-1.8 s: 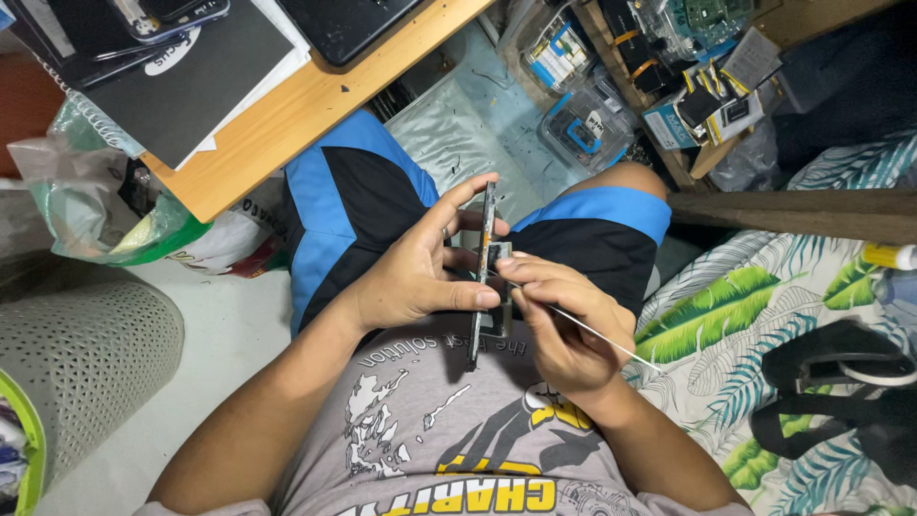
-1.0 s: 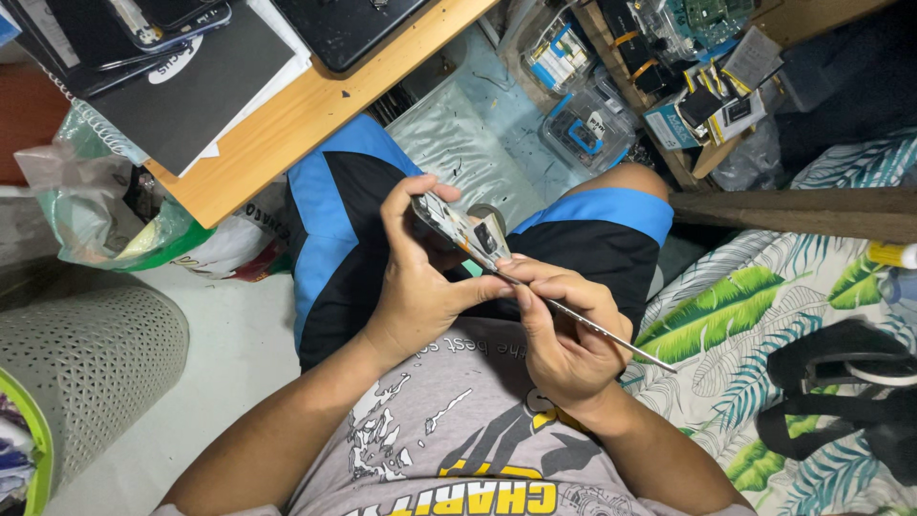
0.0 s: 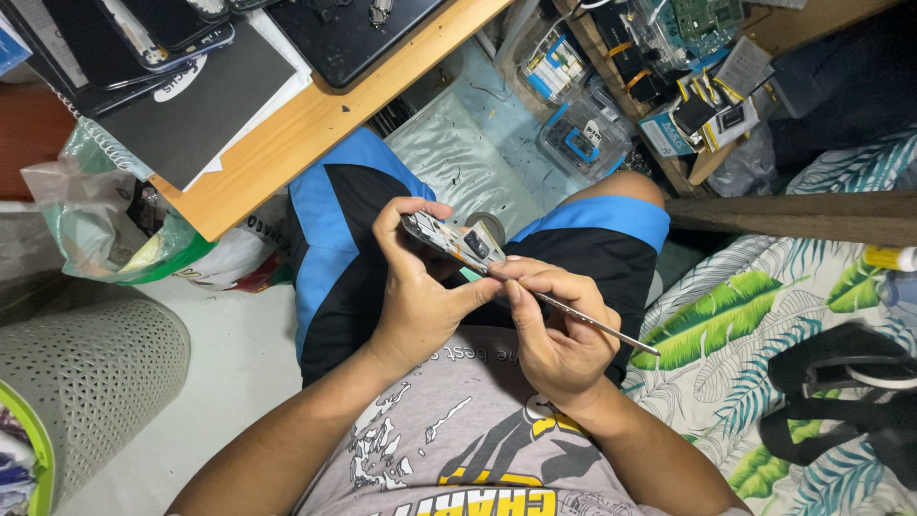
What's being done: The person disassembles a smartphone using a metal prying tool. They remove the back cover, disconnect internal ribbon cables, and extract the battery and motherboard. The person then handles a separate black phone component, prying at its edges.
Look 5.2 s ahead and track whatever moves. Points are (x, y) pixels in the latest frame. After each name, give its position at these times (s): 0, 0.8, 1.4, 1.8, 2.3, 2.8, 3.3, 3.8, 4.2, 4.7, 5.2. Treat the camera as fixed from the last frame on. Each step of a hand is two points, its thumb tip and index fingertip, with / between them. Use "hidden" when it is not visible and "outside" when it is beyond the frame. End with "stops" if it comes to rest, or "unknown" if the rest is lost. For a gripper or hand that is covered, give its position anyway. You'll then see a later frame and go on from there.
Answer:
thin metal prying tool: (579, 315) (577, 259) (579, 291) (579, 292) (584, 304) (581, 263) (577, 252) (574, 251) (570, 249) stops
left hand: (504, 284)/(430, 212) (506, 286)/(431, 199) (510, 275)/(423, 197) (506, 268)/(419, 200) stops
right hand: (513, 282)/(527, 274) (526, 258)/(534, 250) (519, 270)/(536, 262) (518, 269)/(533, 263) (518, 269)/(533, 275) (524, 254)/(528, 256) (521, 250)/(525, 249) stops

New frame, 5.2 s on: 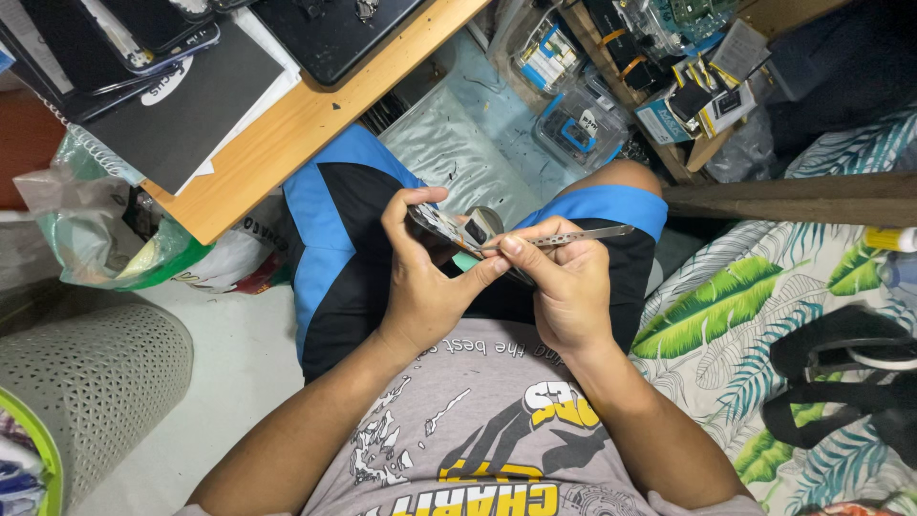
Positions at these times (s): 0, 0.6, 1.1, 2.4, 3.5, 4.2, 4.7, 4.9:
thin metal prying tool: (559, 239) (557, 238) (567, 250) (572, 261) (577, 260) (569, 251) stops
left hand: (503, 262)/(430, 195) (502, 263)/(432, 194) (505, 266)/(432, 198) (507, 281)/(431, 205) (511, 282)/(438, 203) (512, 277)/(442, 202) stops
right hand: (513, 241)/(516, 242) (512, 238)/(515, 242) (513, 248)/(516, 251) (517, 258)/(523, 259) (522, 257)/(531, 259) (522, 250)/(527, 256) (517, 253)/(531, 259) (512, 252)/(520, 254)

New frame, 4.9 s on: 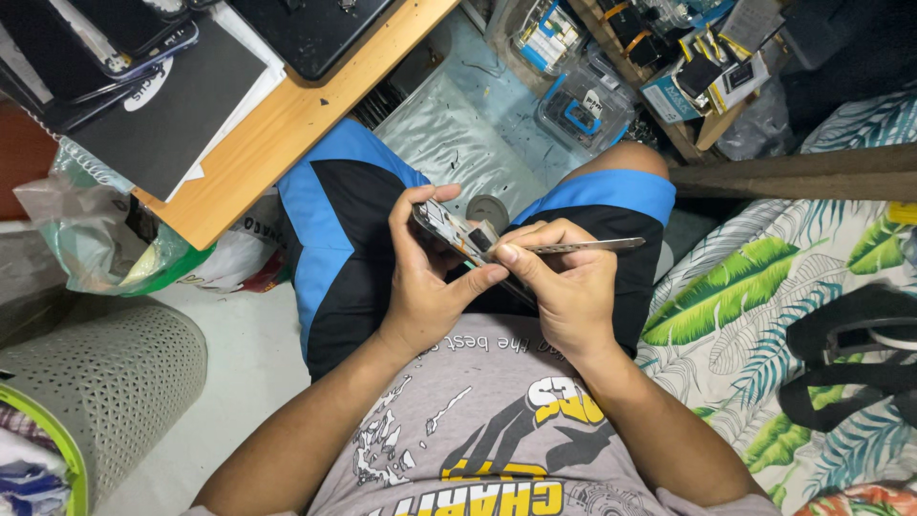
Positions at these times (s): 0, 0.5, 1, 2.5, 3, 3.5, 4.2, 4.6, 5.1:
opened smartphone frame with orange ribbon cable: (473, 252) (475, 254) (477, 252) (477, 250) (484, 268) (490, 276) stops
thin metal prying tool: (565, 248) (554, 239) (567, 244) (559, 245) (571, 289) (563, 343) (565, 333) (564, 345) (568, 330)
left hand: (502, 272)/(438, 191) (498, 275)/(439, 188) (502, 275)/(445, 190) (504, 276)/(447, 192) (499, 290)/(464, 193) (496, 297)/(475, 200) (499, 299)/(478, 202) stops
right hand: (506, 248)/(515, 250) (507, 240)/(520, 246) (512, 243)/(527, 248) (510, 246)/(513, 243) (496, 273)/(505, 257) (503, 295)/(502, 277) stops

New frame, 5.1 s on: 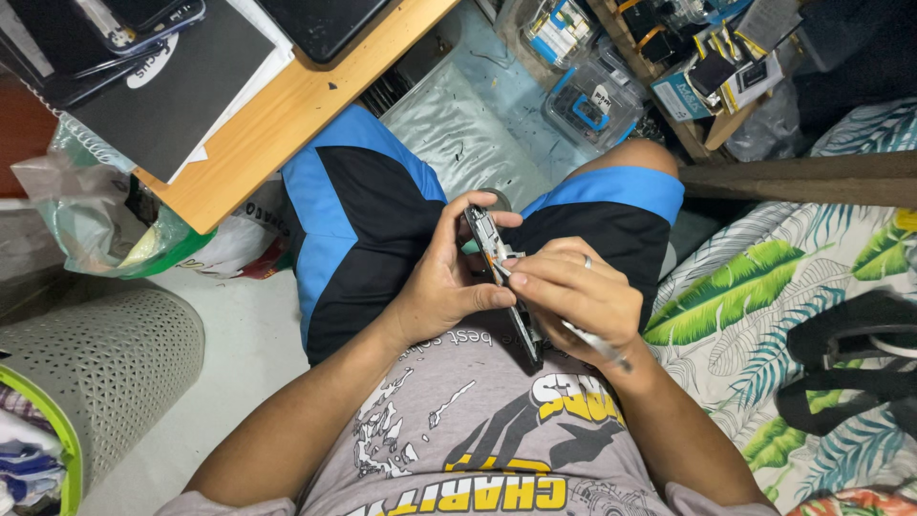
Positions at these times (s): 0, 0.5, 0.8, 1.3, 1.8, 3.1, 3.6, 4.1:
opened smartphone frame with orange ribbon cable: (502, 275) (496, 261) (492, 255) (484, 250) (484, 250) (422, 227) (405, 202) (401, 192)
thin metal prying tool: (577, 331) (545, 314) (526, 304) (495, 288) (486, 299) hidden hidden hidden
left hand: (510, 301)/(491, 196) (515, 284)/(470, 185) (516, 274)/(463, 183) (504, 268)/(452, 184) (497, 268)/(455, 186) (391, 197)/(428, 150) (361, 167)/(428, 145) (358, 160)/(428, 142)
right hand: (513, 290)/(517, 273) (582, 257)/(562, 247) (495, 270)/(511, 248) (491, 260)/(501, 254) (489, 260)/(501, 255) outside unknown

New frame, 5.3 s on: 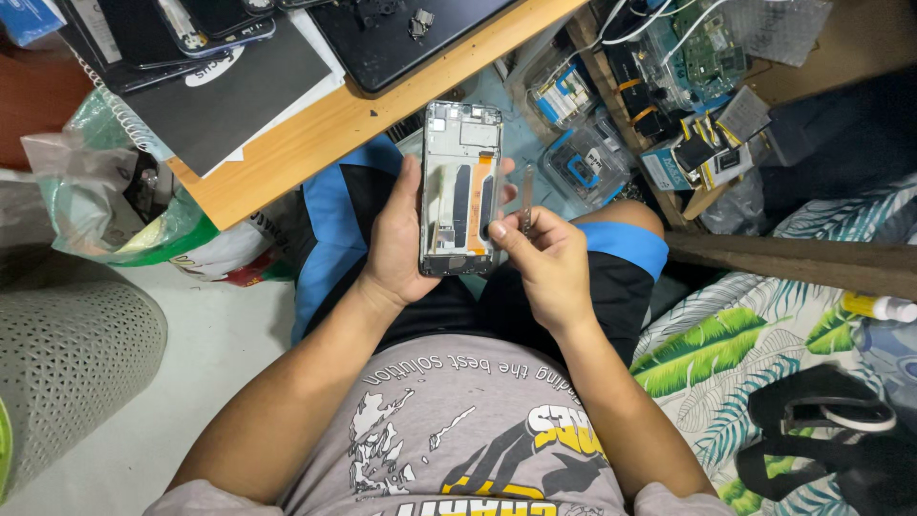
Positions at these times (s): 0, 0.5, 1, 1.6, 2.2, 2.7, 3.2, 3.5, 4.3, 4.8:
opened smartphone frame with orange ribbon cable: (461, 189) (467, 194) (480, 201) (480, 207) (483, 199) (491, 194) (476, 191) (477, 176) (455, 160) (468, 169)
thin metal prying tool: (526, 205) (534, 210) (533, 209) (521, 221) (525, 225) (528, 210) (531, 209) (528, 192) (516, 204) (484, 210)
left hand: (417, 161)/(484, 144) (461, 202)/(478, 165) (480, 197)/(487, 183) (480, 196)/(491, 184) (482, 196)/(490, 183) (485, 195)/(485, 191) (476, 184)/(475, 172) (478, 180)/(475, 173) (456, 162)/(460, 152) (469, 179)/(465, 167)
right hand: (498, 228)/(501, 230) (506, 227)/(508, 230) (517, 205)/(525, 202) (506, 214)/(515, 210) (510, 203)/(523, 192) (514, 196)/(515, 195) (499, 201)/(501, 203) (490, 198)/(492, 196) (501, 199)/(505, 196) (479, 202)/(491, 213)

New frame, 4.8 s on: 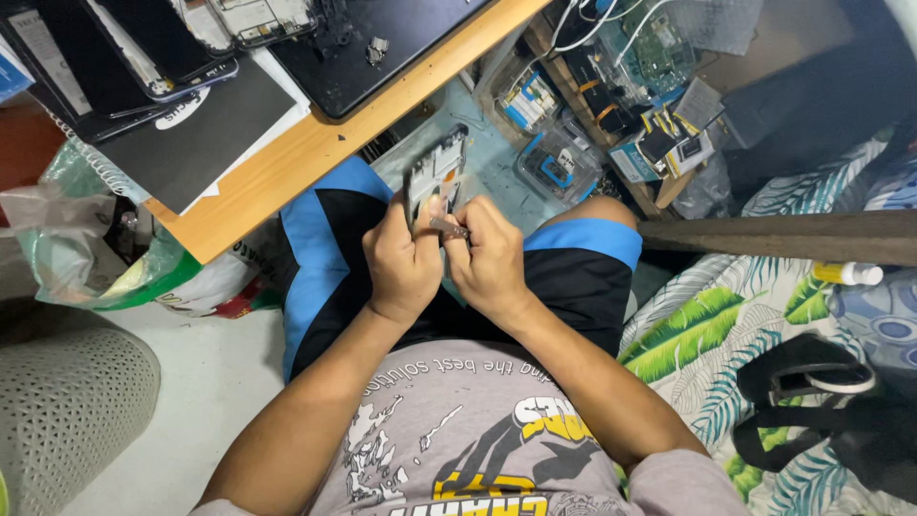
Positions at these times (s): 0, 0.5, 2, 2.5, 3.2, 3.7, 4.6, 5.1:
opened smartphone frame with orange ribbon cable: (433, 192) (440, 201) (441, 224) (440, 222) (429, 188) (417, 181) (425, 205) (435, 288)
thin metal prying tool: (453, 229) (448, 243) (505, 212) (489, 231) (508, 301) (547, 305) (554, 228) (521, 200)
left hand: (434, 202)/(430, 191) (434, 206)/(425, 202) (443, 232)/(445, 192) (441, 227)/(446, 189) (429, 197)/(439, 151) (419, 193)/(428, 147) (312, 193)/(393, 171) (437, 250)/(485, 227)
right hand: (447, 222)/(460, 231) (441, 235)/(451, 241) (488, 210)/(470, 188) (473, 224)/(476, 215) (497, 282)/(496, 282) (523, 272)/(525, 269) (514, 235)/(507, 222) (518, 209)/(495, 198)

